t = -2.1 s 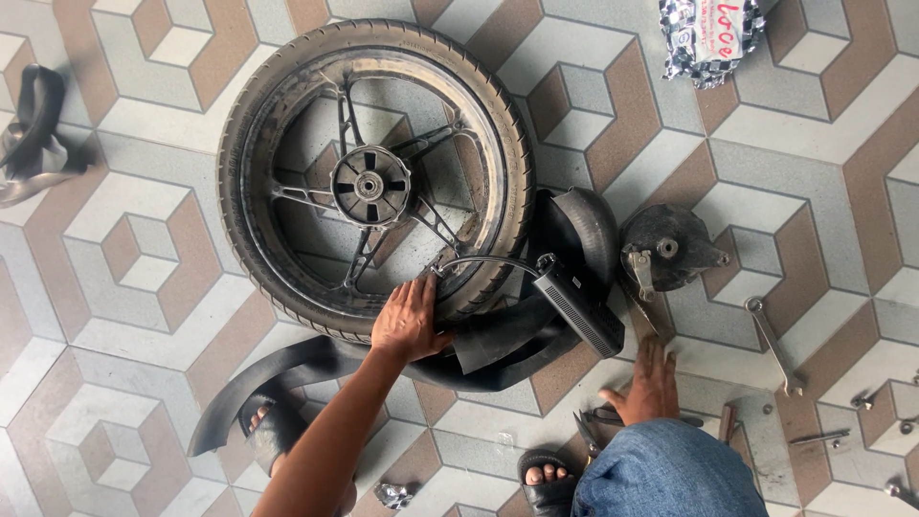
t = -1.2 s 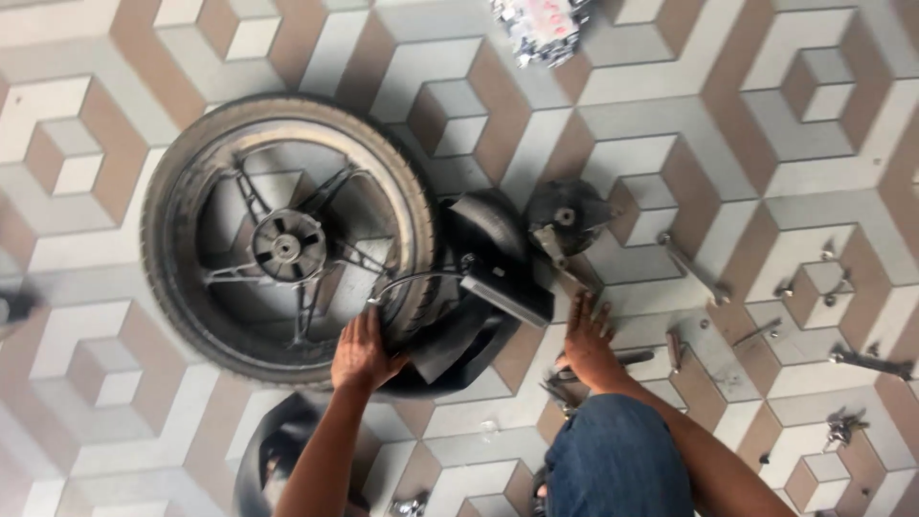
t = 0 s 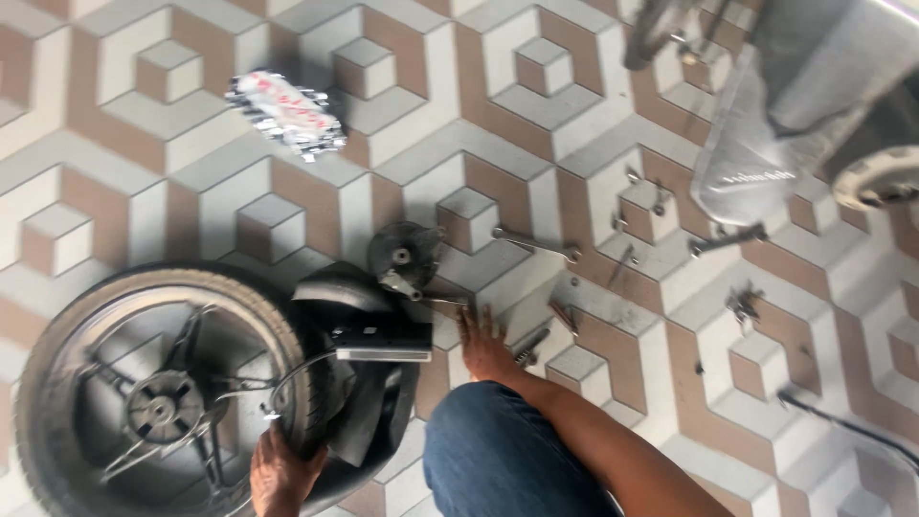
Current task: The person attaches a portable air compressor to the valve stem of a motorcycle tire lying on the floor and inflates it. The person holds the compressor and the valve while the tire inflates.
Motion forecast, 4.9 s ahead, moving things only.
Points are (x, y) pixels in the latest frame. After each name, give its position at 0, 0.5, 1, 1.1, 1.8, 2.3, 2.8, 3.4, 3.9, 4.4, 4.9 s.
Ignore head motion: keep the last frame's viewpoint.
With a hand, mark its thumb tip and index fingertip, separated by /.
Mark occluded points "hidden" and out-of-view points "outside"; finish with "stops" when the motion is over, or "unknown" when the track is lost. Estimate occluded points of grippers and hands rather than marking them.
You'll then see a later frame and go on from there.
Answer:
black portable air compressor: (382, 342) (382, 342) (382, 342) (382, 342) (382, 342) (382, 342) (382, 342) (382, 342) (382, 342) (379, 328) (387, 317)
left hand: (321, 450)/(271, 418) (325, 443)/(266, 414) (324, 446)/(260, 415) (323, 446)/(260, 415) (317, 443)/(253, 417) (317, 444)/(252, 418) (319, 442)/(255, 417) (322, 443)/(260, 413) stops
right hand: (469, 351)/(458, 313) (483, 367)/(461, 300) (478, 357)/(461, 296) (480, 355)/(461, 295) (479, 368)/(460, 300) (479, 370)/(460, 301) (480, 368)/(462, 299) (479, 359)/(463, 294) (415, 340)/(416, 312) (394, 353)/(383, 302) (395, 345)/(392, 291)

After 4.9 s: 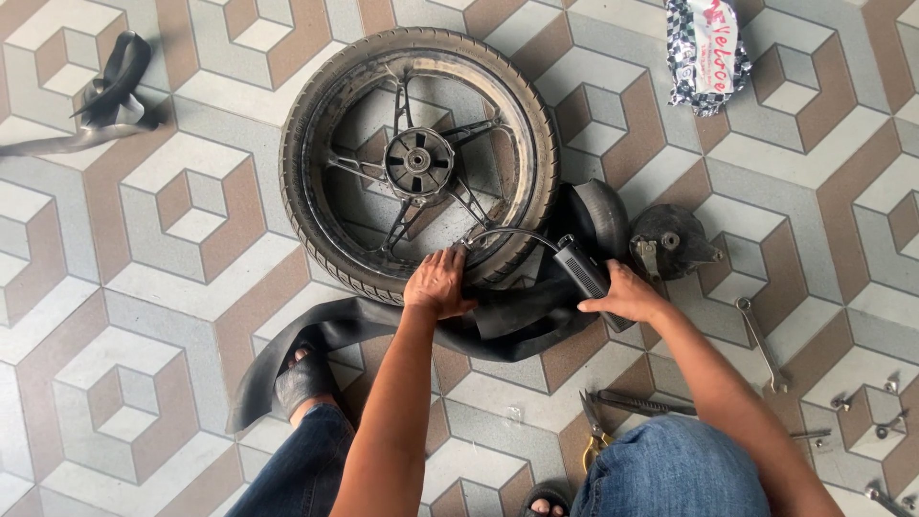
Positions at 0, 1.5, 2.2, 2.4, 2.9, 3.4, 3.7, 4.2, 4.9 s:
black portable air compressor: (590, 283) (604, 238) (607, 223) (606, 220) (604, 219) (604, 215) (604, 212) stops
left hand: (471, 308)/(459, 248) (474, 291)/(462, 236) (475, 291)/(463, 235) (474, 291)/(463, 235) (470, 286)/(462, 231) (474, 285)/(461, 231) (476, 286)/(462, 229) (468, 289)/(451, 228) (472, 289)/(453, 226)
right hand: (581, 307)/(605, 270) (607, 282)/(636, 229) (615, 264)/(636, 200) (615, 261)/(636, 198) (614, 262)/(635, 200) (616, 258)/(635, 194) (616, 255)/(636, 192) stops

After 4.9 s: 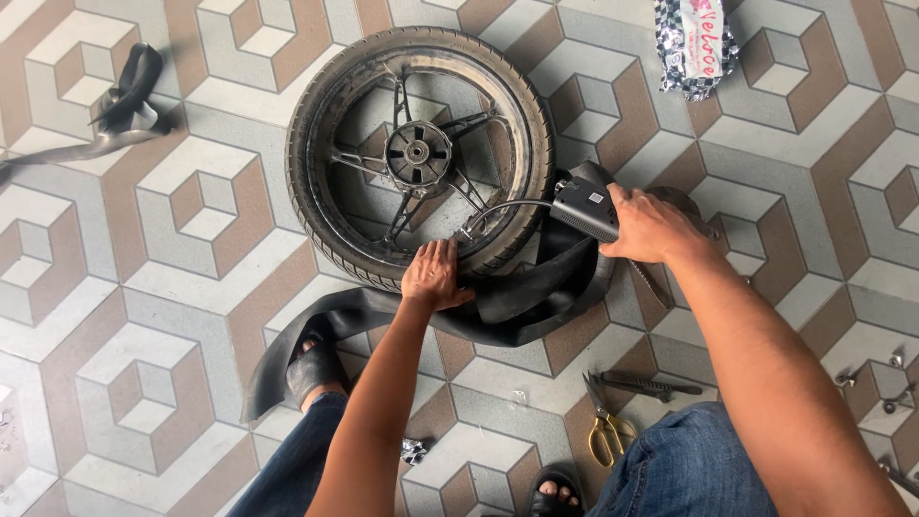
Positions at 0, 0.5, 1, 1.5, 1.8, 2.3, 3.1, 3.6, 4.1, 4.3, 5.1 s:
left hand: (472, 300)/(451, 241) (477, 269)/(452, 246) (474, 263)/(453, 248) (456, 240)/(448, 233) (467, 213)/(464, 222) (467, 213)/(457, 206) (570, 198)/(556, 204) (567, 199)/(550, 198) (571, 204)/(554, 201) (573, 205)/(555, 198) (581, 204)/(554, 210)

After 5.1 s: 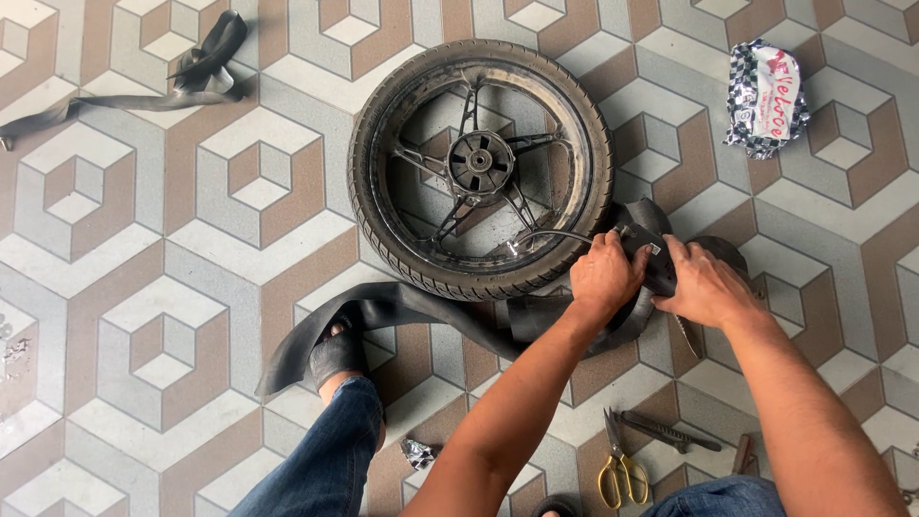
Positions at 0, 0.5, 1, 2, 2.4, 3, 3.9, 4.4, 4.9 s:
black portable air compressor: (652, 261) (646, 261) (644, 258) (639, 258) (640, 256) (632, 248) (626, 250) stops
left hand: (645, 248)/(613, 246) (642, 253)/(610, 250) (642, 248)/(609, 250) (635, 247)/(600, 248) (637, 245)/(601, 246) (630, 240)/(600, 231) (623, 242)/(593, 242) (625, 239)/(592, 235) (616, 242)/(585, 233)
right hand: (664, 302)/(673, 235) (655, 302)/(670, 237) (655, 299)/(668, 232) (644, 294)/(662, 231) (644, 293)/(665, 229) (638, 288)/(655, 221) (639, 289)/(648, 221) (635, 286)/(648, 219) (627, 283)/(641, 220)

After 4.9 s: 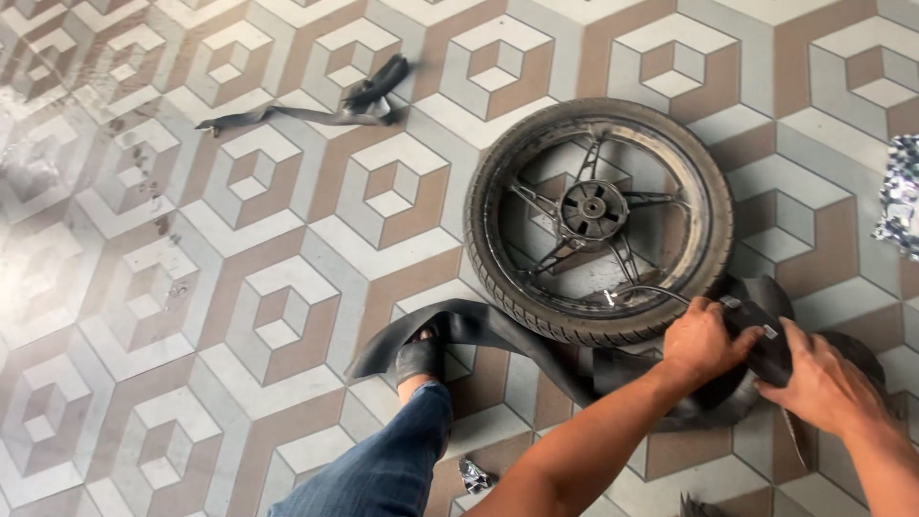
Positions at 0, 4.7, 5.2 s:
black portable air compressor: (762, 342) (803, 327) (802, 333)
left hand: (754, 334)/(717, 319) (649, 352)/(627, 278) (650, 358)/(628, 282)
right hand: (765, 389)/(791, 321) (798, 371)/(827, 307) (804, 376)/(828, 320)

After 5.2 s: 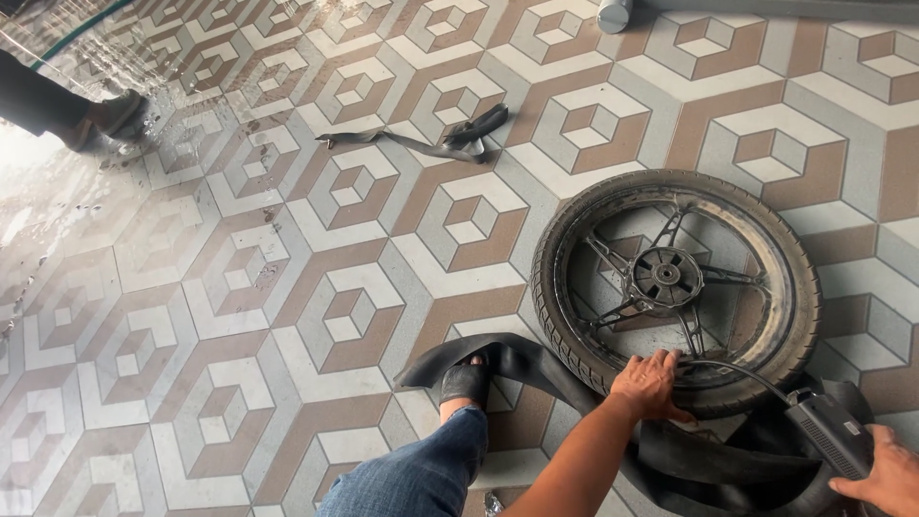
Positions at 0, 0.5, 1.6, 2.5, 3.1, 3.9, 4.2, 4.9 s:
black portable air compressor: (837, 439) (801, 442) (804, 450) (807, 455) (810, 453) (816, 448) (819, 453) (820, 459)
left hand: (689, 426)/(674, 346) (669, 423)/(653, 352) (665, 428)/(656, 357) (670, 432)/(659, 359) (670, 432)/(661, 358) (638, 439)/(645, 372) stops
right hand: (835, 485)/(866, 431) (814, 496)/(847, 458) (804, 496)/(846, 454) (809, 498)/(848, 453) (814, 501)/(854, 457) (816, 495)/(860, 453) (821, 500)/(862, 455) (824, 506)/(865, 457)

